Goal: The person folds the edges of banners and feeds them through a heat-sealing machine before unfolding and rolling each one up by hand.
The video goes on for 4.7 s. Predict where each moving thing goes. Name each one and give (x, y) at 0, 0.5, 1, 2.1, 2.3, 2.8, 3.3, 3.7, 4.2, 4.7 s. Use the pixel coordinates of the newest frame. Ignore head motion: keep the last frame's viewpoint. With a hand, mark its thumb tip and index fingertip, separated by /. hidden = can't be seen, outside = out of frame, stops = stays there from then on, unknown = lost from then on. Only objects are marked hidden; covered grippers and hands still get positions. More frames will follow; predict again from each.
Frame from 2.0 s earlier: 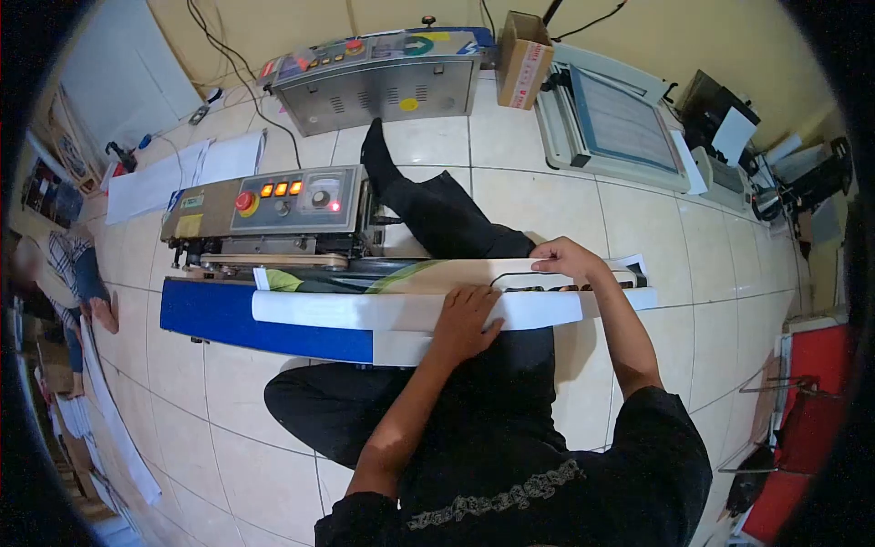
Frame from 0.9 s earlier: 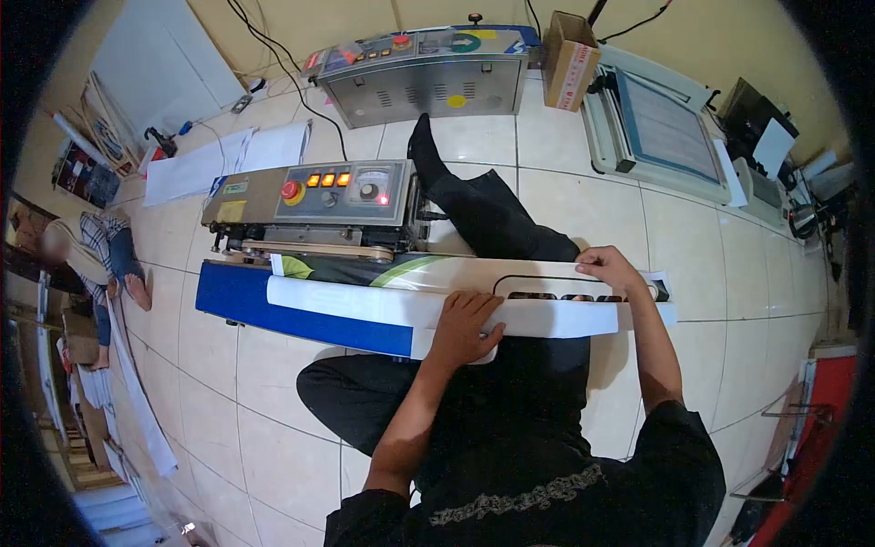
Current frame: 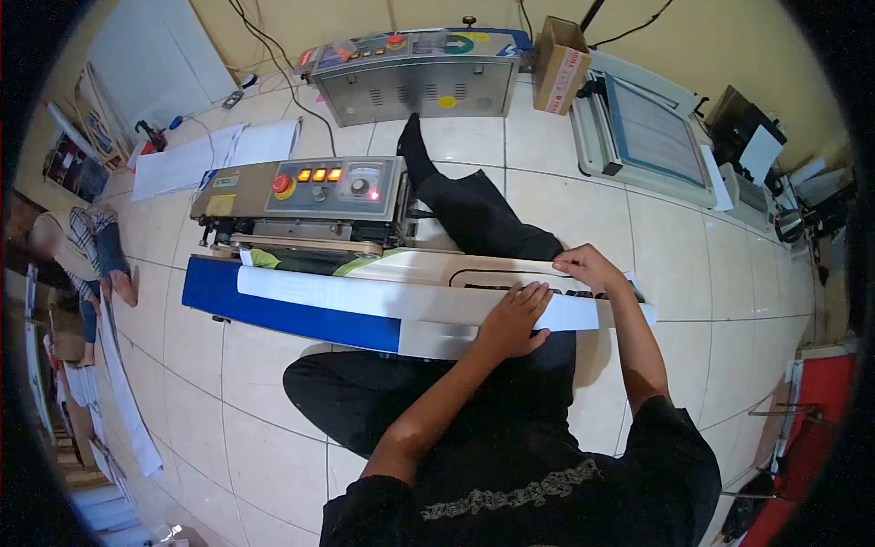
printed food menu banner: (437, 287) (449, 291) (472, 293) (460, 290) (457, 289) (453, 291) (438, 291) (430, 292) (420, 292) (389, 290)
right hand: (555, 268)/(554, 269) (570, 275)/(569, 271) (621, 278)/(617, 275) (512, 265)/(509, 260) (558, 271)/(556, 265) (606, 275)/(605, 274) (620, 281)/(618, 279) (612, 279)/(611, 275) (603, 278)/(602, 279) (588, 273)/(588, 276)

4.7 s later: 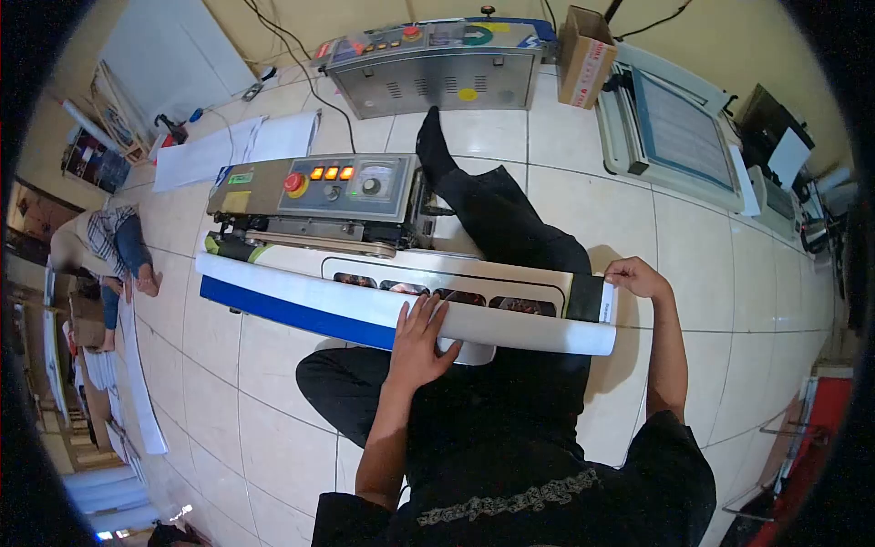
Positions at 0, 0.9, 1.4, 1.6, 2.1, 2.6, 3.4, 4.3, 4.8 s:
printed food menu banner: (399, 291) (373, 290) (363, 286) (364, 286) (350, 289) (333, 299) (319, 299) (302, 297) (293, 298)
left hand: (458, 344)/(444, 304) (462, 281)/(439, 258) (487, 299)/(467, 270) (536, 327)/(523, 294) (529, 362)/(517, 321) (517, 373)/(497, 332) (500, 381)/(475, 343) (462, 378)/(436, 347) (440, 350)/(418, 328)
right hand: (608, 280)/(608, 283) (586, 276)/(585, 275) (575, 272)/(574, 272) (567, 272)/(570, 272) (551, 270)/(554, 271) (533, 268)/(539, 268) (505, 264)/(511, 265) (475, 263)/(484, 262) (457, 260)/(459, 252)

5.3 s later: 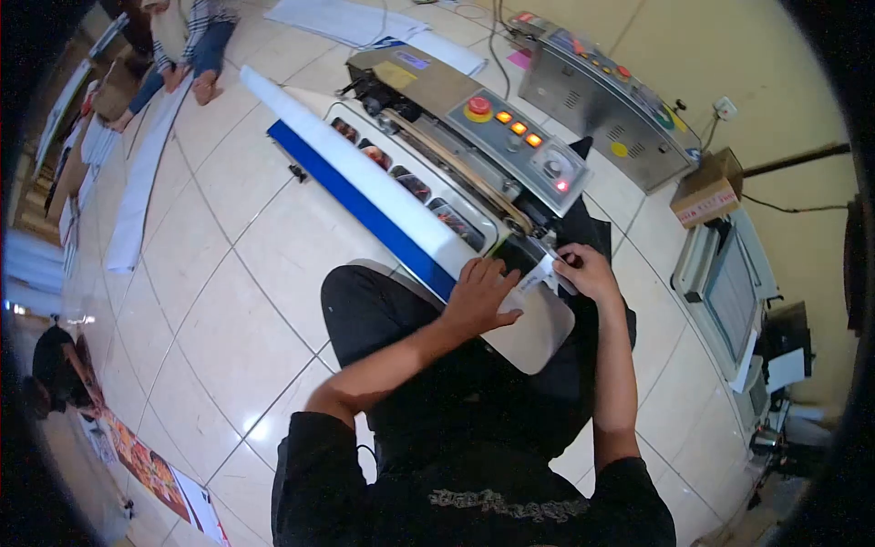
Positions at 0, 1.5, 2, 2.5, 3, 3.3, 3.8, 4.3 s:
printed food menu banner: (377, 181) (363, 165) (367, 159) (363, 149) (348, 143) (339, 139) (305, 142) (288, 126)
left hand: (518, 318)/(519, 278) (467, 283)/(464, 247) (466, 244)/(426, 209) (455, 238)/(396, 196) unknown
right hand: (555, 266)/(562, 253) (539, 247)/(552, 255) (542, 249)/(554, 257) (542, 249)/(555, 255) (544, 249)/(555, 253) (548, 254)/(555, 253) (424, 247)/(411, 228) (380, 212)/(385, 191)

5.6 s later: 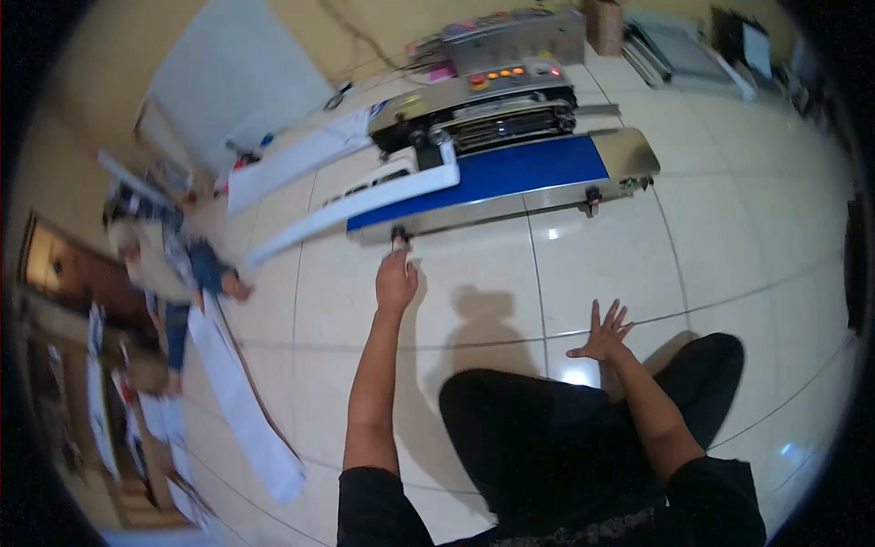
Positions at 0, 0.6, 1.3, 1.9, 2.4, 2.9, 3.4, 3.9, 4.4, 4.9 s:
printed food menu banner: (353, 202) (357, 195) (325, 219) (611, 48) (822, 144) (638, 366) (603, 302) (618, 357) (639, 329) (663, 319)
left hand: (409, 267)/(406, 247) (402, 196)/(408, 171) (362, 227)/(354, 212) unknown
right hand: (568, 356)/(598, 303) (573, 350)/(600, 296) (581, 334)/(598, 297) (539, 410)/(587, 335) (801, 315)/(829, 324) (774, 342)/(770, 329) (617, 311)/(611, 276) (622, 370)/(620, 342) (641, 298)/(633, 287) (651, 376)/(642, 354)

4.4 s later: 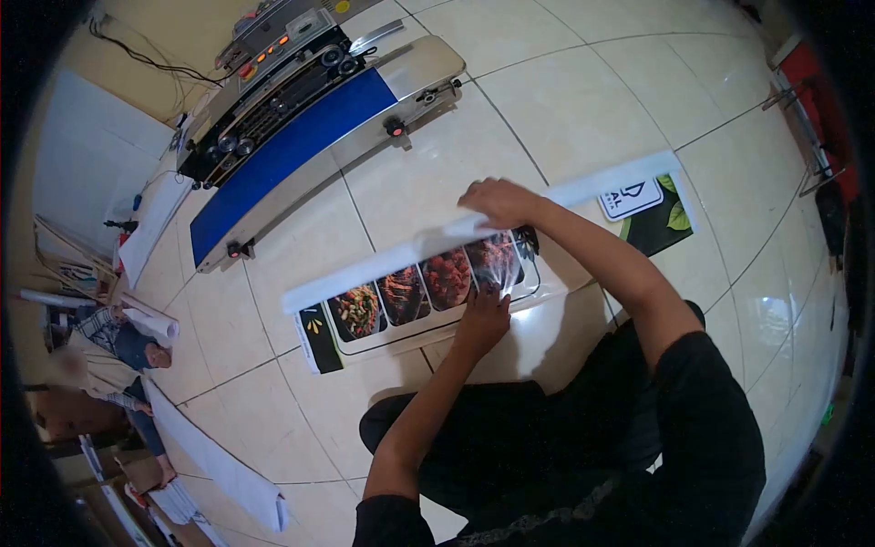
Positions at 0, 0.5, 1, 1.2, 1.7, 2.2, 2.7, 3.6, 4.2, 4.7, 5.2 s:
printed food menu banner: (489, 260) (516, 237) (502, 241) (494, 235) (490, 228) (483, 229) (499, 292) (480, 231) (473, 257) (467, 236) (479, 262)
left hand: (507, 318)/(503, 297) (494, 308)/(496, 289) (334, 360)/(337, 353) (282, 311)/(274, 302) (455, 291)/(448, 270) (359, 315)/(353, 301) (467, 352)/(461, 332) (398, 341)/(398, 310) (446, 338)/(448, 303) (418, 289)/(415, 256) (397, 288)/(394, 265)
right hand: (493, 219)/(477, 209) (539, 306)/(512, 285) (681, 231)/(678, 224) (670, 163)/(670, 152) (535, 243)/(524, 237) (626, 219)/(614, 204) (531, 265)/(521, 253) (627, 238)/(613, 220) (553, 291)/(529, 277) (540, 237)/(519, 220) (562, 227)/(549, 215)

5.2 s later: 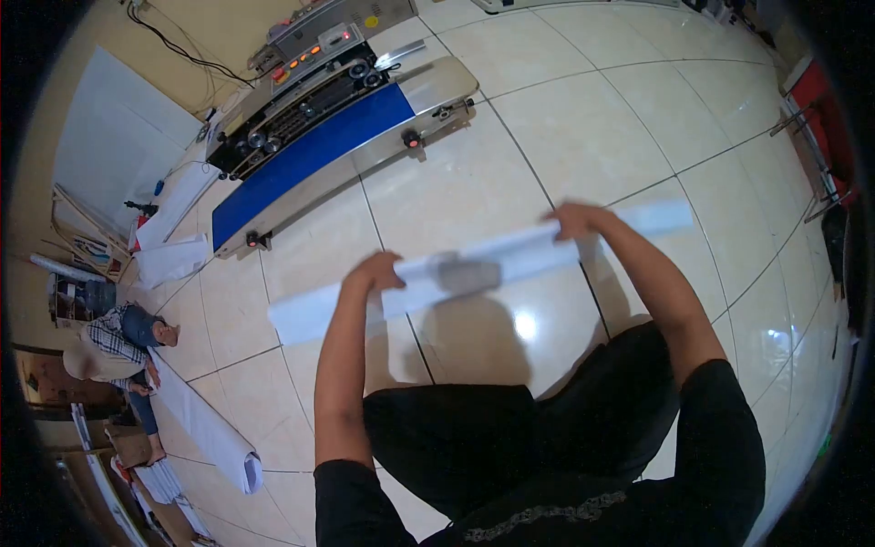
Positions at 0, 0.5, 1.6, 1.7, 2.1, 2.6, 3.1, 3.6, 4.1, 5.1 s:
printed food menu banner: (479, 267) (471, 232) (479, 255) (478, 253) (477, 243) (490, 312) (493, 305) (505, 272) (513, 229) (522, 281)
left hand: (401, 285)/(400, 265) (408, 319)/(406, 305) (425, 311)/(423, 293) (423, 306)/(422, 289) (421, 304)/(418, 281) (460, 359)/(457, 324) (470, 346)/(464, 325) (470, 343)/(466, 324) (447, 310)/(441, 278) (475, 359)/(481, 336)
right hand: (558, 238)/(547, 227) (585, 255)/(580, 242) (548, 295)/(529, 277) (546, 287)/(529, 271) (533, 271)/(521, 257) (533, 317)/(516, 300) (499, 294)/(481, 277) (462, 253)/(455, 239) (516, 280)/(491, 261) (496, 253)/(477, 245)

